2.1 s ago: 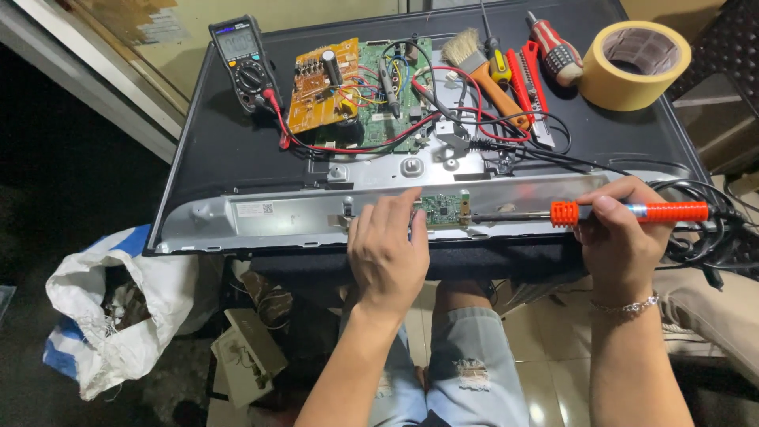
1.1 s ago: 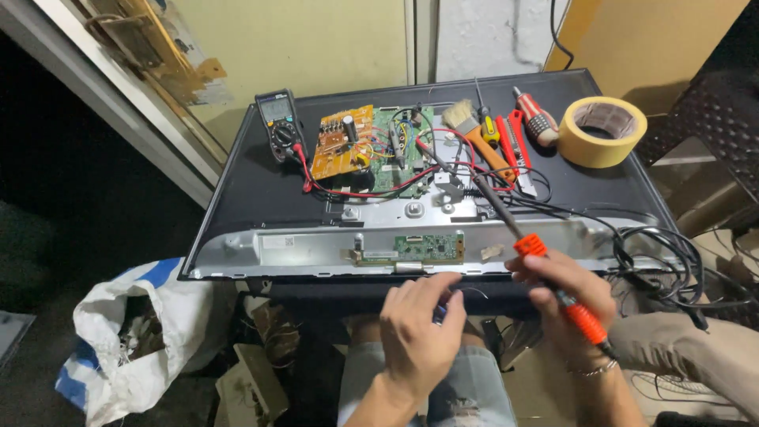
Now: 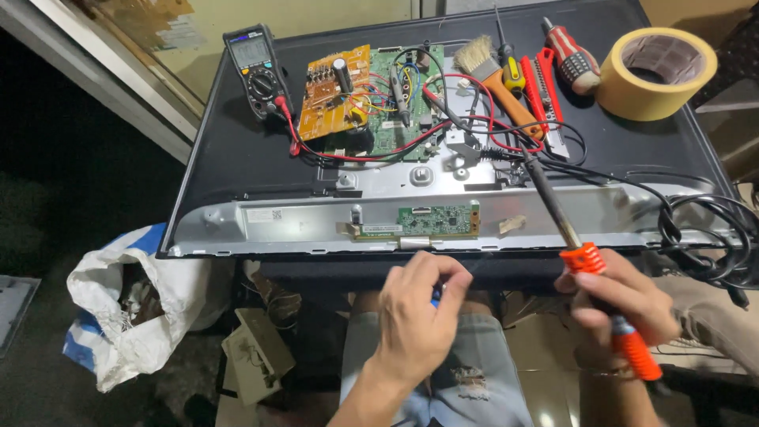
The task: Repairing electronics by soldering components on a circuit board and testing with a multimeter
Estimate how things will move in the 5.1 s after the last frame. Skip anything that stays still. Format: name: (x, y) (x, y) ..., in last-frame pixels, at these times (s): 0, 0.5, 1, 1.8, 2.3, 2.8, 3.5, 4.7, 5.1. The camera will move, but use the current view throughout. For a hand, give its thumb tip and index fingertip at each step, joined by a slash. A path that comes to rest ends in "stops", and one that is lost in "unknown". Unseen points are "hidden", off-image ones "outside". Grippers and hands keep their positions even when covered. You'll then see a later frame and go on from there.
orange soldering iron: (591, 274) (608, 233) (600, 241) stops
solder wire: (439, 293) (453, 225) stops
left hand: (463, 275)/(459, 279) (451, 231)/(443, 238) stops
right hand: (586, 304)/(585, 278) (632, 234)/(616, 224) (630, 233)/(614, 237) (629, 233)/(611, 239) (626, 235)/(608, 238) (626, 234)/(611, 238) (623, 236)/(609, 239) (622, 236)/(610, 238) (628, 235)/(612, 236)

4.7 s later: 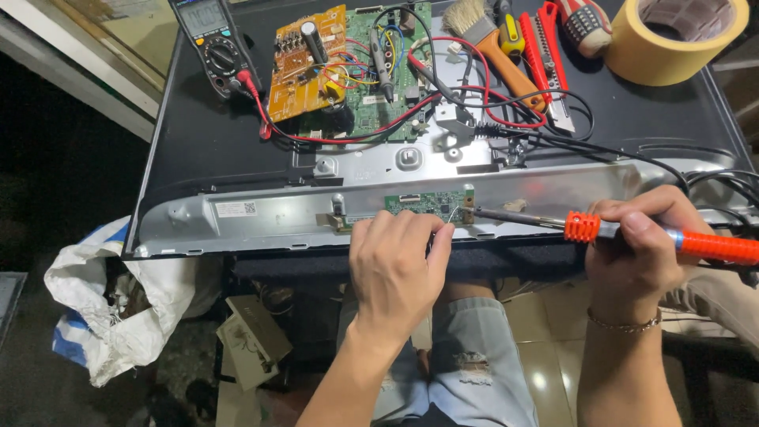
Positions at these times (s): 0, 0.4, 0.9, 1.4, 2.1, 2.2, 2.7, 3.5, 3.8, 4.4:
orange soldering iron: (602, 229) (608, 227) (603, 229) (604, 229) (604, 228) (604, 228) (641, 207) (606, 230) stops
right hand: (633, 221)/(619, 222) (640, 220)/(622, 219) (635, 221)/(617, 223) (637, 220)/(620, 224) (636, 220)/(616, 220) (638, 220)/(616, 221) (668, 228)/(657, 201) (629, 230)/(622, 222) (627, 232)/(619, 222) (625, 234)/(617, 223)

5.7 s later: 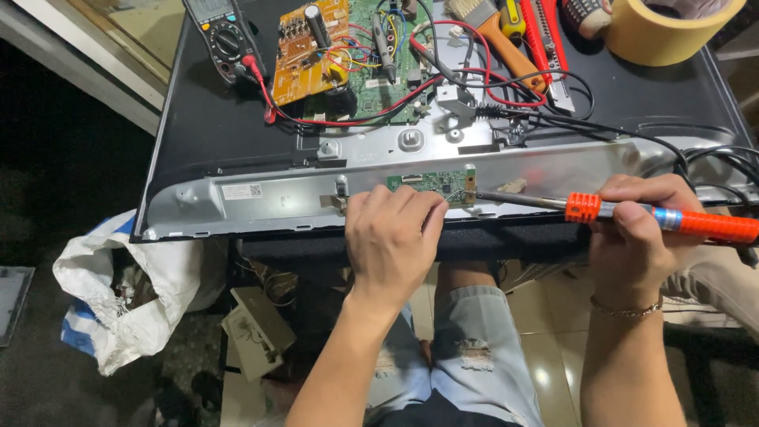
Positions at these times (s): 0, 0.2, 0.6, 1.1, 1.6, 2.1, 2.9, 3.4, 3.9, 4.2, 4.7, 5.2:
solder wire: (449, 197) (450, 196) (449, 196) (449, 197) (444, 187) (443, 181) stops
left hand: (442, 199)/(439, 204) (442, 200)/(439, 202) (444, 200)/(439, 203) (443, 199)/(440, 206) (441, 195)/(433, 199) (443, 193)/(429, 185) stops

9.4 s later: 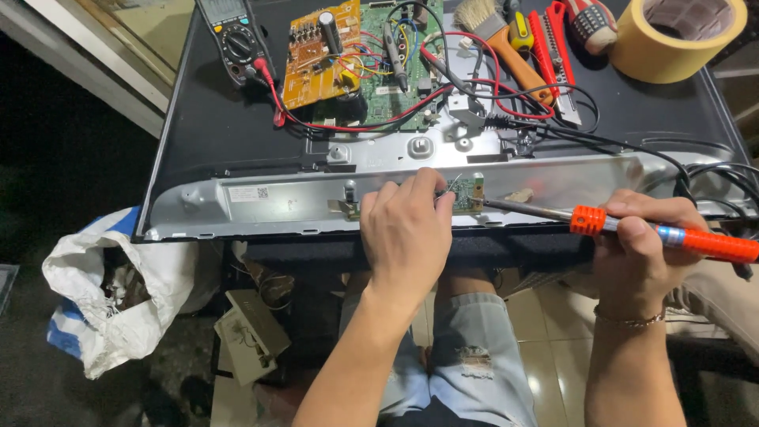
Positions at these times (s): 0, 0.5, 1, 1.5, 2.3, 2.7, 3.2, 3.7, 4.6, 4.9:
orange soldering iron: (607, 223) (608, 224) (606, 223) (606, 226) (602, 230) (597, 245) stops
right hand: (630, 222)/(624, 217) (635, 222)/(626, 218) (630, 221)/(622, 218) (633, 224)/(626, 221) (628, 227)/(622, 224) (609, 245)/(608, 233) (598, 253)/(599, 239) stops

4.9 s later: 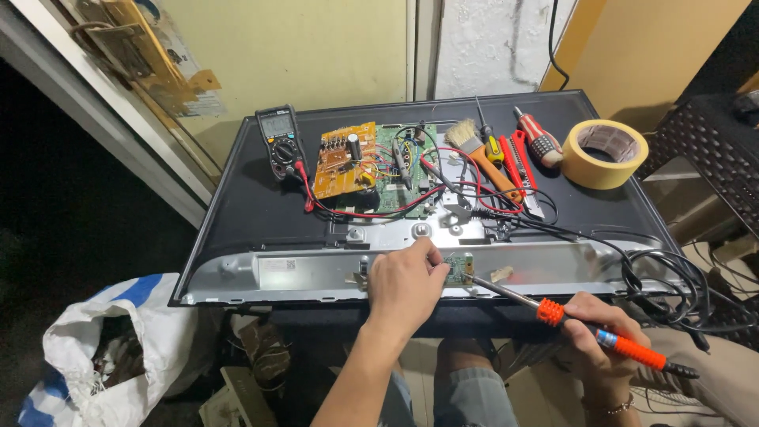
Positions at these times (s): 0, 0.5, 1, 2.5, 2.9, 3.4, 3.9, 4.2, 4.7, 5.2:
orange soldering iron: (568, 320) (570, 313) (573, 287) stops
left hand: (446, 266)/(435, 268) (447, 265)/(435, 267) (448, 264)/(435, 264) (447, 267)/(436, 268) (447, 267)/(436, 268) (447, 266)/(436, 268) (452, 272)/(441, 272) (450, 274)/(443, 281) stops
right hand: (571, 320)/(572, 311) (576, 317)/(575, 307) (581, 287)/(574, 281) (586, 286)/(578, 281) (585, 288)/(580, 283) stops

